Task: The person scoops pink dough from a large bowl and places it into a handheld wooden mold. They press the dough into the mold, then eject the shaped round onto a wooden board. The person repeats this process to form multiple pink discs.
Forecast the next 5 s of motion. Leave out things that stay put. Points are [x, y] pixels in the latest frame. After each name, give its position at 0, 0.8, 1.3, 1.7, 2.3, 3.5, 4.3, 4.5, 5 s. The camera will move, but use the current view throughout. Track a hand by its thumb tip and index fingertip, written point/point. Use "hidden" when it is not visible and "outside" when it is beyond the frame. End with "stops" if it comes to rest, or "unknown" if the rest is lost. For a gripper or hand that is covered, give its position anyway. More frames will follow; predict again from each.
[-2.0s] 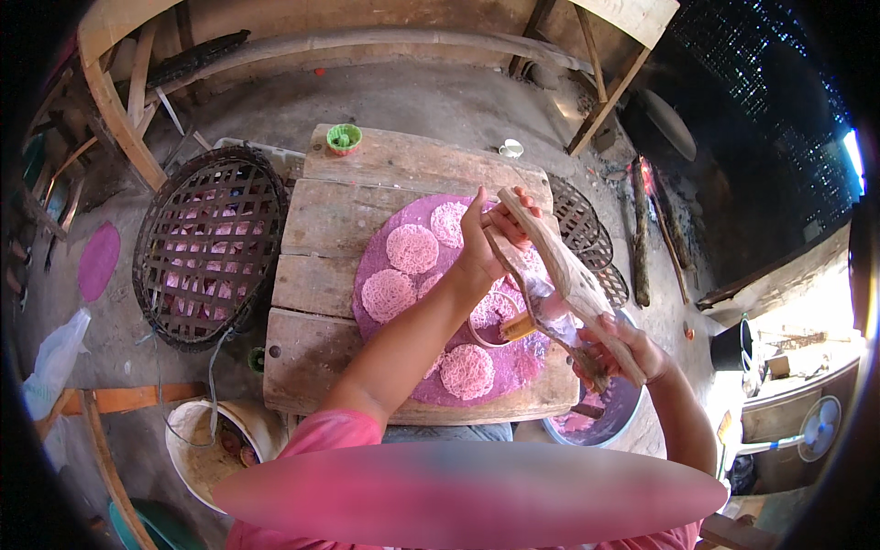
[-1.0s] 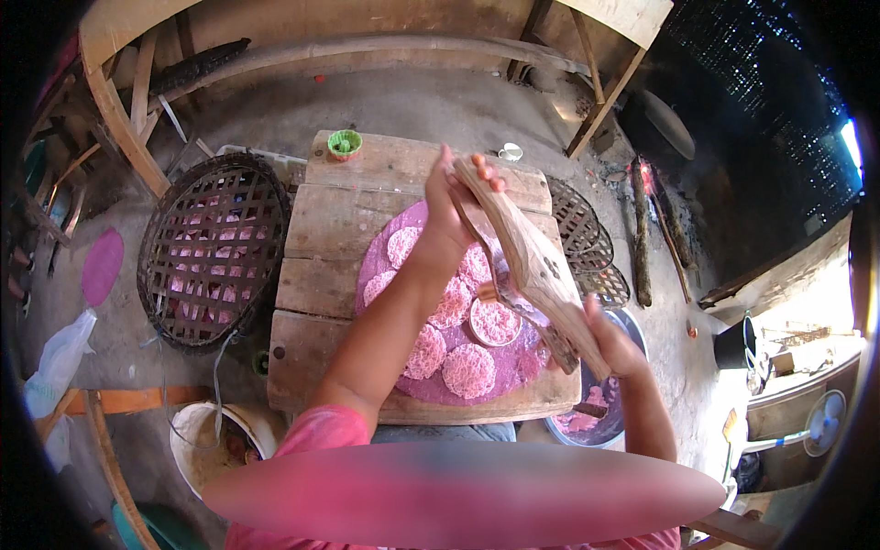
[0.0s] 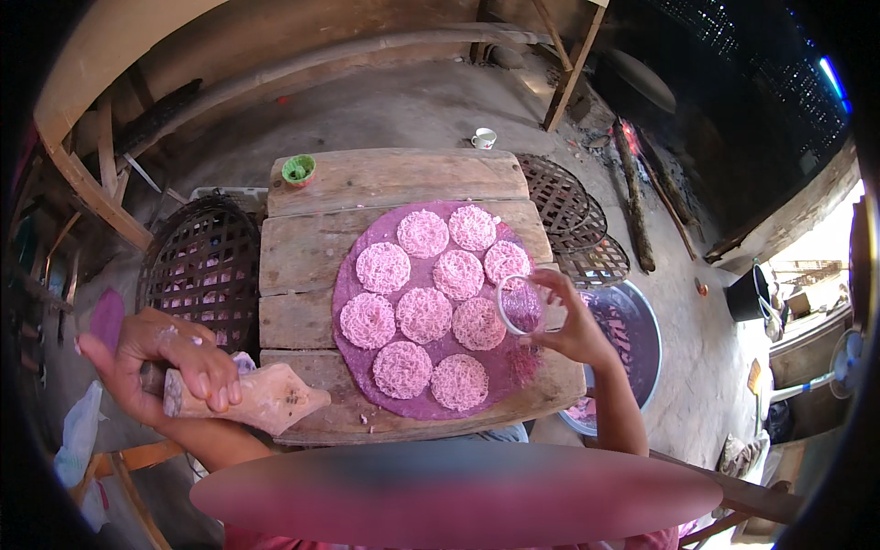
wooden dough press with brass cylinder: [254, 395] [413, 375] [555, 270] [555, 260] [548, 285] [299, 175] [304, 190] stops
white ring mold: [521, 305] [527, 313] [527, 313] [527, 313] [527, 313] [526, 310] [546, 394] stops
left hand: [71, 328]/[191, 395] [217, 133]/[284, 276] [470, 165]/[494, 180] [475, 164]/[493, 178] [463, 192]/[489, 203] [176, 204]/[194, 192] [209, 215]/[211, 214] [266, 284]/[263, 274] [333, 346]/[325, 333]
right hand: [520, 344]/[532, 275] [576, 363]/[546, 309] [609, 271]/[579, 326] [598, 266]/[589, 321] [595, 291]/[590, 350] [522, 343]/[537, 281] [566, 342]/[567, 322] [538, 253]/[536, 244] [554, 224]/[554, 220]

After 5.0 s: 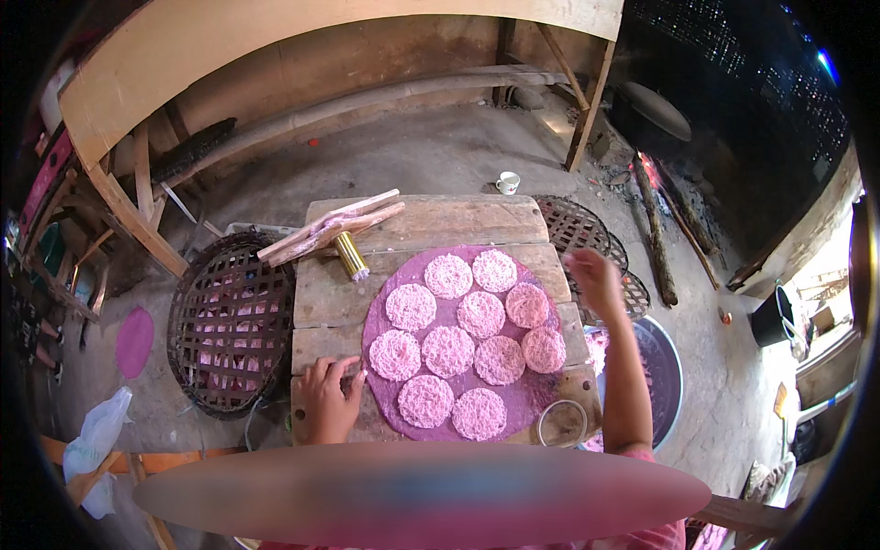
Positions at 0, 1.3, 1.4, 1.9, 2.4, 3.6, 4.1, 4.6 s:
purple mesh mat with pink dough discs: [463, 342] [460, 340] [423, 344] [228, 338] [228, 327] stops
small green plastic cup: hidden [294, 425] [294, 425] [294, 425] [294, 425] hidden [246, 378] [247, 382]
left hand: [361, 377]/[354, 365] [375, 372]/[365, 368] [335, 373]/[328, 369] [167, 363]/[168, 363] [199, 361]/[199, 359] [311, 435]/[309, 419] [265, 379]/[242, 361] [316, 441]/[312, 415]
right hand: [572, 264]/[572, 260] [535, 258]/[534, 258] [506, 252]/[504, 252] [244, 266]/[249, 262] [272, 300]/[270, 296] [477, 384]/[470, 382] [477, 373]/[474, 374] [480, 363]/[477, 366]

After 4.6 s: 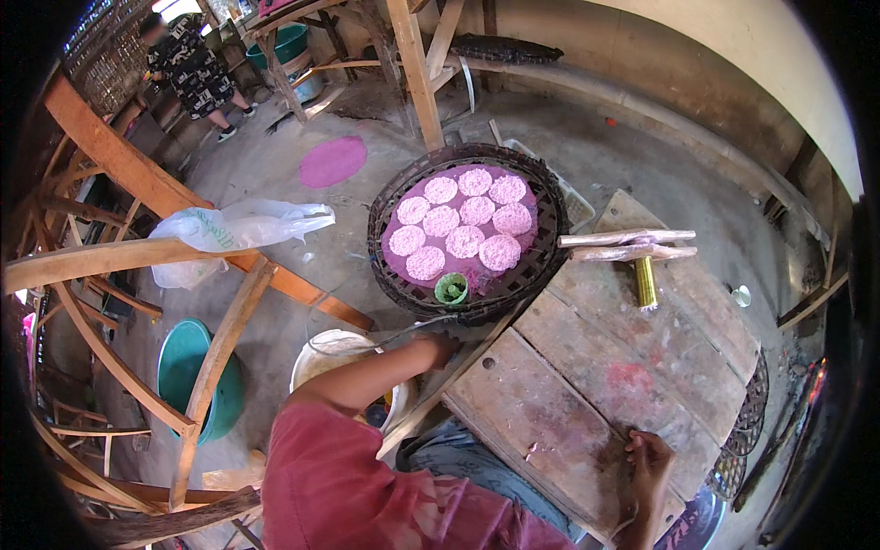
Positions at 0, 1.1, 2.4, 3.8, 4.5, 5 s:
small blue plastic cup: hidden hidden [510, 181] [619, 376] [634, 377] [634, 377]
round woven bamboo tray: hidden hidden [737, 425] [805, 364] [548, 175] [459, 212]
left hand: [437, 367]/[455, 344] [419, 178]/[400, 162] [511, 195]/[516, 167] [615, 402]/[637, 360] [374, 231]/[371, 207] [377, 265]/[368, 256]
right hand: [638, 438]/[632, 436] [645, 437]/[641, 434] [743, 447]/[738, 449] [795, 424]/[797, 418] [701, 255]/[691, 233] [554, 217]/[570, 217]

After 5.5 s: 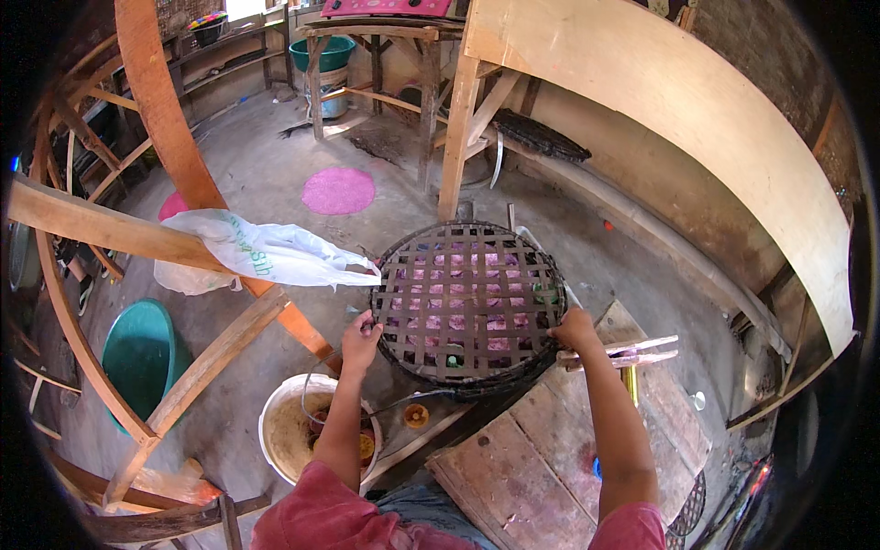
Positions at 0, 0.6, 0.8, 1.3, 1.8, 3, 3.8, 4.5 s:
white ring mold: outside outside outside outside outside [607, 518] [606, 517] [608, 511]
round woven bamboo tray: [467, 302] [645, 441] stops
left hand: [381, 326]/[370, 312] [397, 318]/[387, 295] [474, 344]/[474, 314] [585, 428]/[602, 400] outside [567, 518]/[575, 511] stops
right hand: [546, 329]/[563, 324] [668, 477]/[671, 467] [679, 543]/[683, 538] outside outside outside outside outside

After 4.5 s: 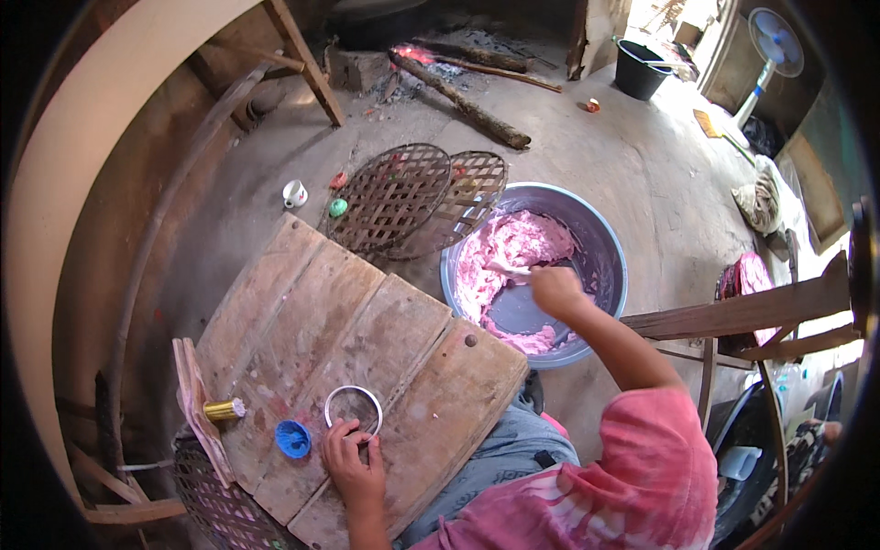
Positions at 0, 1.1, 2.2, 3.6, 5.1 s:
wooden-handled dough spatula: [514, 271] [563, 266] [568, 331] [538, 338] [535, 335]
right hand: [534, 287]/[540, 283] [584, 271]/[586, 268] [588, 333]/[590, 326] [555, 342]/[557, 345] [543, 341]/[554, 343]

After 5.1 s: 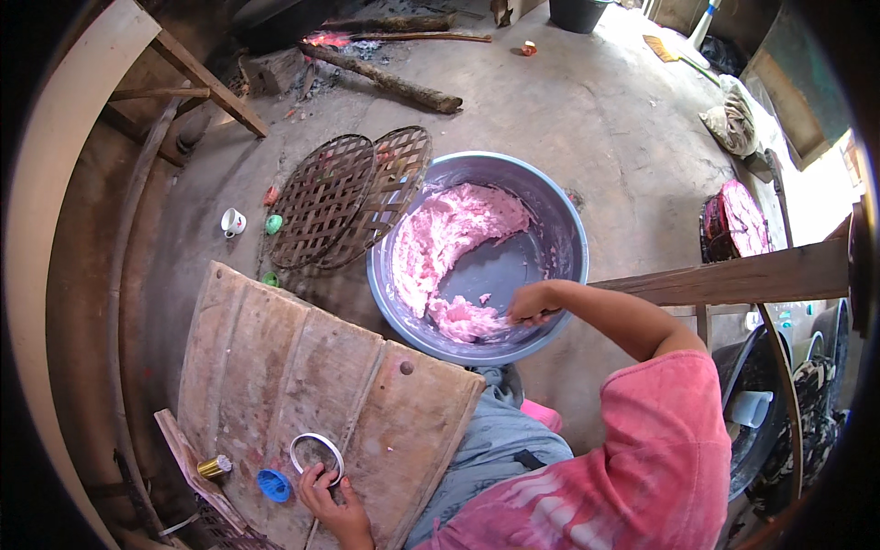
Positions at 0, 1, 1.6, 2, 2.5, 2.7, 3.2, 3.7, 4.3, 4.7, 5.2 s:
wooden-handled dough spatula: [500, 320] [477, 325] [470, 248] [487, 252] [484, 314] [489, 299] [524, 302] [521, 304] [488, 327] [497, 327] [490, 321]
right hand: [512, 323]/[524, 323] [483, 320]/[483, 310] [476, 276]/[480, 247] [506, 266]/[509, 256] [504, 313]/[510, 313] [512, 298]/[514, 295] [543, 293]/[545, 290] [543, 292]/[543, 288] [516, 321]/[514, 320] [529, 319]/[529, 316] [521, 320]/[519, 315]

